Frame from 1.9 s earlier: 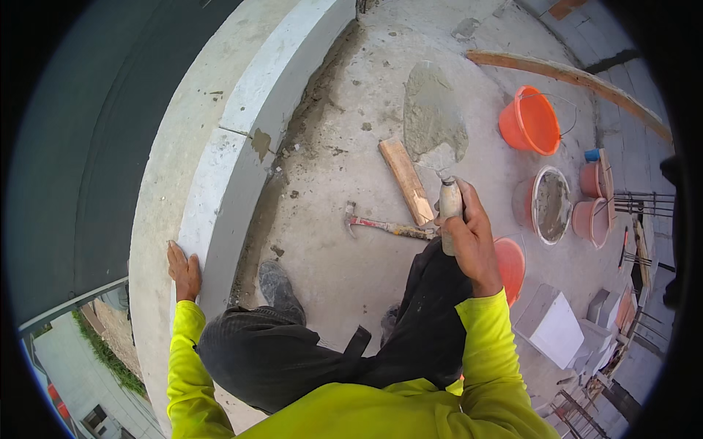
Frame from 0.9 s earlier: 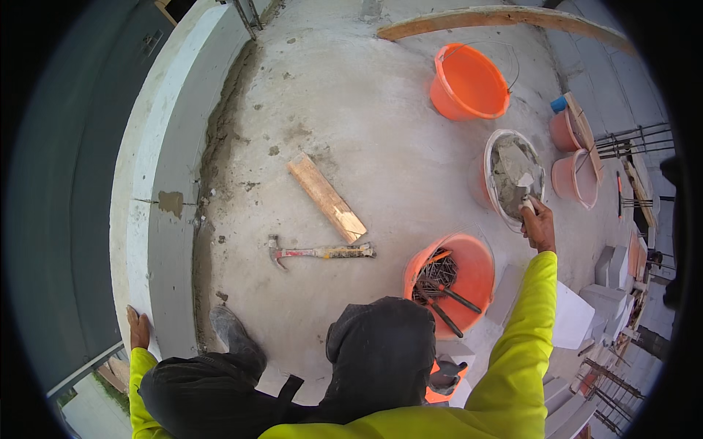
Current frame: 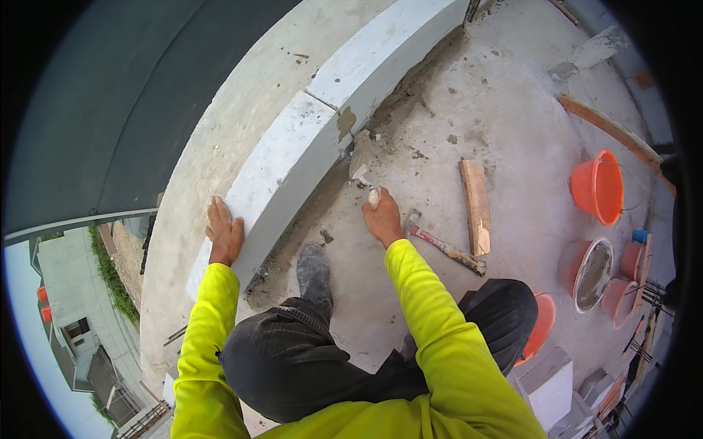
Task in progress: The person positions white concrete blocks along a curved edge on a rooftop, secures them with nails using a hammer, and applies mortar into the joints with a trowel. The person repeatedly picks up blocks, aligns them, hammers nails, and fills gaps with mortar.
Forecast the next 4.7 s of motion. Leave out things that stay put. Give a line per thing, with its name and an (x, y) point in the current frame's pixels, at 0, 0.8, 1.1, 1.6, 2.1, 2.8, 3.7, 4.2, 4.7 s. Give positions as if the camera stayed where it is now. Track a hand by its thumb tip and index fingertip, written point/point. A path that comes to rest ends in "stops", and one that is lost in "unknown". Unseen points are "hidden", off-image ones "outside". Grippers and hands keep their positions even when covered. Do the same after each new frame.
mortar trowel with wooden handle: (364, 170) (340, 174) (353, 163) (358, 165) (321, 177) (340, 156) (336, 154) (339, 133) (325, 146)
right hand: (367, 204)/(378, 190) (339, 215)/(355, 190) (350, 202)/(362, 184) (353, 209)/(364, 188) (319, 222)/(334, 194) (329, 201)/(342, 178) (335, 204)/(340, 171) (377, 166)/(367, 150) (368, 177)/(358, 153)

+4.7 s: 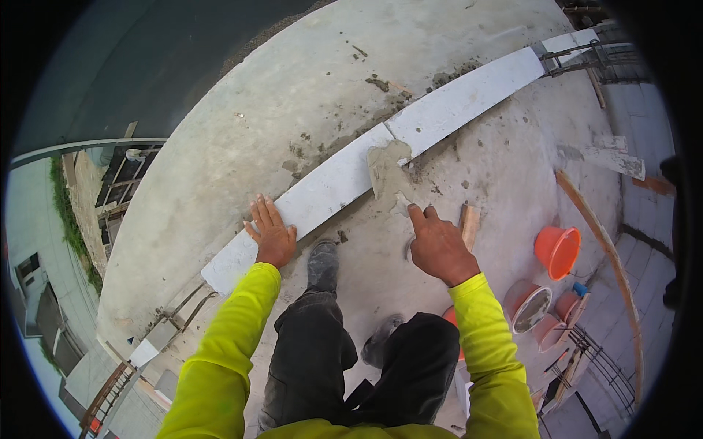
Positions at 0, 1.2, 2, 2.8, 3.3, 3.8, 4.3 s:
mortar trowel with wooden handle: (393, 189) (525, 308) (530, 322) (395, 175) (381, 192) (408, 177) (382, 182)
left hand: (291, 228)/(265, 199) (205, 198)/(192, 176) (236, 200)/(226, 197) (316, 223)/(266, 227) (325, 227)/(275, 227) stops
right hand: (423, 231)/(420, 208) (522, 314)/(521, 315) (518, 333)/(518, 334) (401, 235)/(410, 199) (395, 248)/(398, 213) (409, 244)/(411, 209) (403, 230)/(396, 201)

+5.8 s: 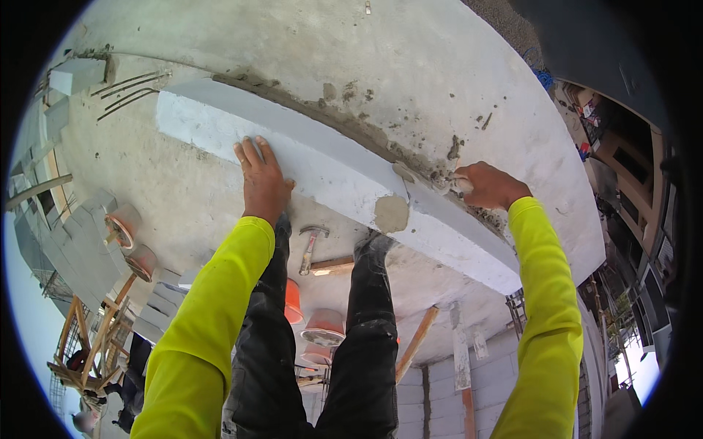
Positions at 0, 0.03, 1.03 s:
left hand: (288, 181)/(260, 139) (289, 180)/(260, 139) (359, 211)/(328, 189)
right hand: (474, 197)/(458, 175) (471, 194)/(455, 173) (514, 306)/(524, 287)

